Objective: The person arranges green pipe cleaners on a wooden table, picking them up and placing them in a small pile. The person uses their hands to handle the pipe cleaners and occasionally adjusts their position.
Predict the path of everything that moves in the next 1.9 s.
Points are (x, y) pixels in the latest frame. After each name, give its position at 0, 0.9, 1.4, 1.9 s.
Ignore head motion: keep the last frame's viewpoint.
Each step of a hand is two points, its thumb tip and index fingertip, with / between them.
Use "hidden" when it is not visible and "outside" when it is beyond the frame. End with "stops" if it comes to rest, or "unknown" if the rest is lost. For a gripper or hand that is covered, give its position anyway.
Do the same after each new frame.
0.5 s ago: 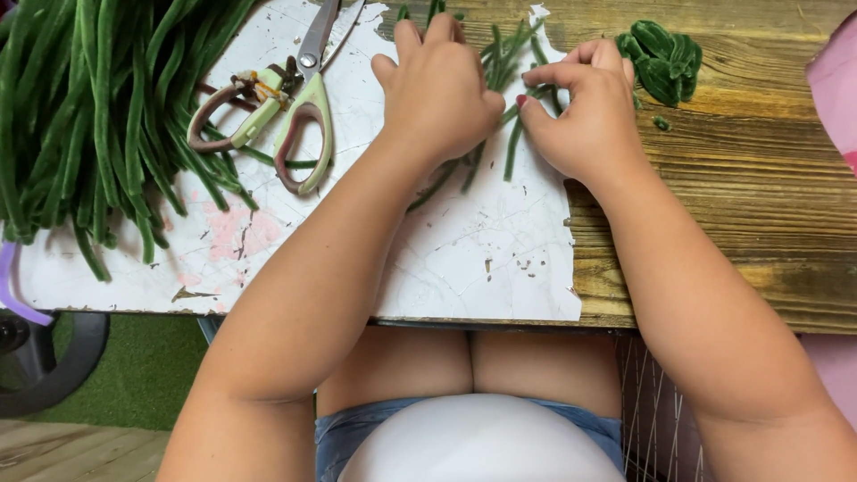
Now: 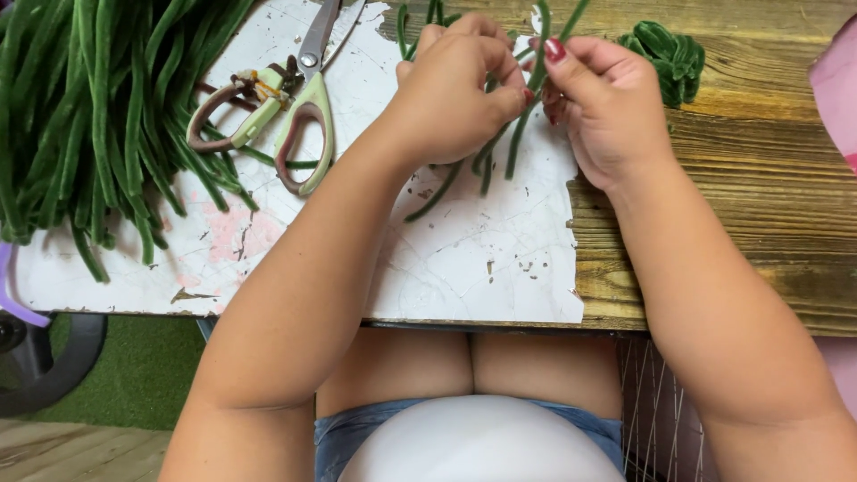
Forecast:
short green pipe cleaner: (537, 80) (555, 79) (564, 76) (544, 83)
left hand: (521, 94)/(512, 106) (502, 16)/(507, 27) (453, 73)/(444, 77) (455, 8)/(463, 19)
right hand: (546, 55)/(542, 56) (562, 56)/(561, 56) (568, 55)/(567, 47) (539, 80)/(548, 57)

